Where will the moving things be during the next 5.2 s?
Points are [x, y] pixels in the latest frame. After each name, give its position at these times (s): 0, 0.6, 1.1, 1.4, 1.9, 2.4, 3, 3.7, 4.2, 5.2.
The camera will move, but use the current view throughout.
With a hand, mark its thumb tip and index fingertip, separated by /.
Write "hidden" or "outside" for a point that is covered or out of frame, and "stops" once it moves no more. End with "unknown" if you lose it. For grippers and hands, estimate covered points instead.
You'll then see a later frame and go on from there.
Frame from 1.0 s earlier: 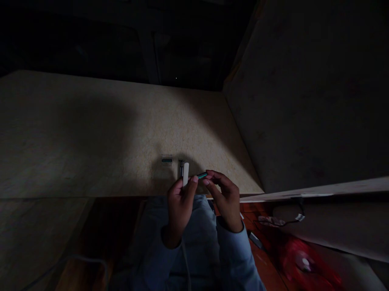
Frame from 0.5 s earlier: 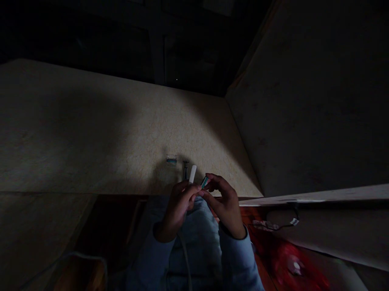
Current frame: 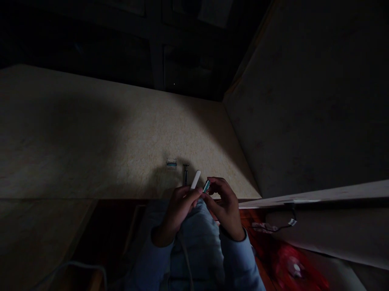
green and black razor cartridge: [206, 187] hidden hidden hidden [246, 177] stops
white toothbrush with dark bristles: [193, 186] [183, 187] [178, 175] [171, 176] [182, 181] [201, 189] [235, 172] [237, 178] stops
left hand: [203, 188]/[196, 202] [188, 177]/[191, 175] [185, 176]/[182, 174] [176, 176]/[177, 177] [190, 183]/[184, 176] [207, 183]/[203, 184] [195, 182]/[194, 180] [171, 171]/[172, 167] [173, 167]/[178, 165] [181, 161]/[177, 158]
right hand: [204, 194]/[207, 180] [246, 182]/[240, 175] [247, 180]/[241, 175] [247, 179]/[243, 176] [217, 202]/[211, 198] [198, 199]/[195, 197] [235, 180]/[234, 183] [213, 182]/[209, 182] [187, 179]/[189, 175] [187, 177]/[189, 180]

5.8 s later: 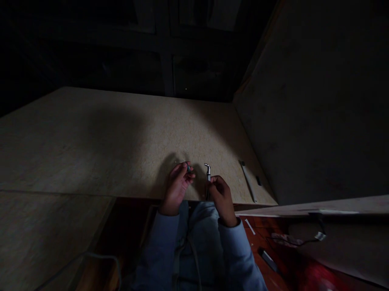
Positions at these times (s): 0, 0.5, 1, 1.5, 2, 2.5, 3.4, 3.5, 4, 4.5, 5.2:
silver and black razor handle: [208, 177] [209, 173] [200, 187] [202, 188] [210, 176] [201, 183] [201, 188] stops
green and black razor cartridge: [188, 168] [189, 173] [190, 173] [190, 174] [191, 175] [193, 182] [196, 186] [196, 186] [196, 186] [198, 186] [201, 187]
left hand: [188, 164]/[189, 164] [189, 171]/[189, 167] [192, 183]/[192, 169] [197, 179]/[194, 171] [194, 180]/[191, 167] [196, 188]/[196, 172] [199, 191]/[202, 175] [199, 191]/[202, 175] [198, 189]/[203, 176] [198, 188]/[204, 175] [199, 190]/[208, 177]
right hand: [208, 182]/[210, 185] [209, 177]/[210, 176] [195, 185]/[189, 180] [197, 183]/[193, 178] [214, 180]/[205, 175] [207, 186]/[200, 182] [206, 189]/[198, 185] stops

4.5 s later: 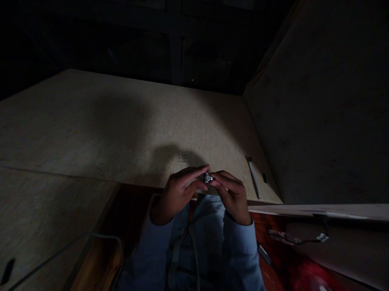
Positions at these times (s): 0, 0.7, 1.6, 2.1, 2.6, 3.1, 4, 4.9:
silver and black razor handle: [211, 179] [213, 180] [231, 175] [217, 188] [215, 189] [215, 188] [250, 176] [243, 167]
green and black razor cartridge: [205, 177] [209, 178] [227, 168] [215, 170] [211, 171] [206, 167] [244, 167] [240, 160]
left hand: [203, 180]/[211, 168] [204, 182]/[215, 169] [193, 170]/[195, 160] [209, 175]/[215, 167] [205, 173]/[211, 170] [201, 170]/[206, 167] [209, 176]/[213, 176] [207, 176]/[211, 176]
right hand: [211, 182]/[204, 177] [212, 182]/[206, 177] [231, 174]/[226, 173] [216, 171]/[210, 181] [212, 173]/[208, 183] [213, 177]/[207, 181] [249, 177]/[247, 179] [241, 167]/[243, 169]

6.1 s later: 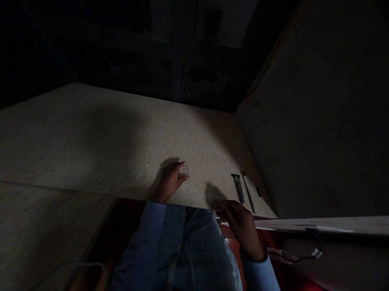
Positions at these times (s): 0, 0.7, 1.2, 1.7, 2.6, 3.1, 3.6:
clear plastic cartridge cover: [184, 171] [219, 173] [249, 175] hidden hidden hidden hidden
left hand: [186, 177]/[186, 164] [204, 186]/[213, 173] [208, 186]/[208, 179] [205, 185]/[208, 183] stops
right hand: [223, 205]/[220, 204] [206, 186]/[211, 174] [249, 177]/[251, 179] [250, 178]/[250, 179] [260, 188]/[255, 184] [256, 182]/[253, 183] [256, 182]/[253, 183]

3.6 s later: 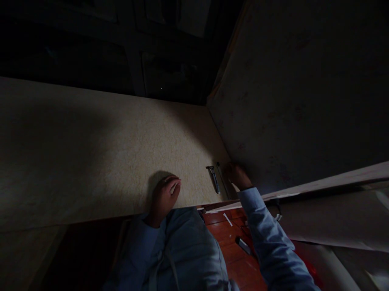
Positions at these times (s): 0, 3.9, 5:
left hand: [179, 183]/[182, 183] [147, 178]/[156, 179] [153, 184]/[157, 199]
right hand: [229, 171]/[226, 172] [136, 189]/[132, 186] [160, 203]/[162, 195]

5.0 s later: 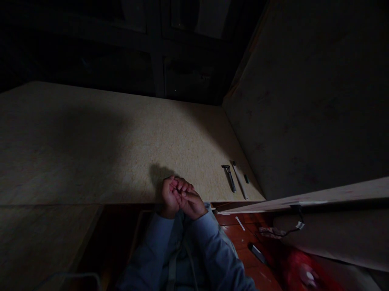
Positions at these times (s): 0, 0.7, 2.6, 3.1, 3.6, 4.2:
left hand: [175, 175]/[178, 189] [175, 175]/[182, 186] [172, 169]/[179, 171] stops
right hand: [181, 194]/[181, 187] [183, 189]/[180, 185] [203, 175]/[177, 171] [191, 179]/[175, 175] [191, 180]/[177, 175] [198, 196]/[191, 188]

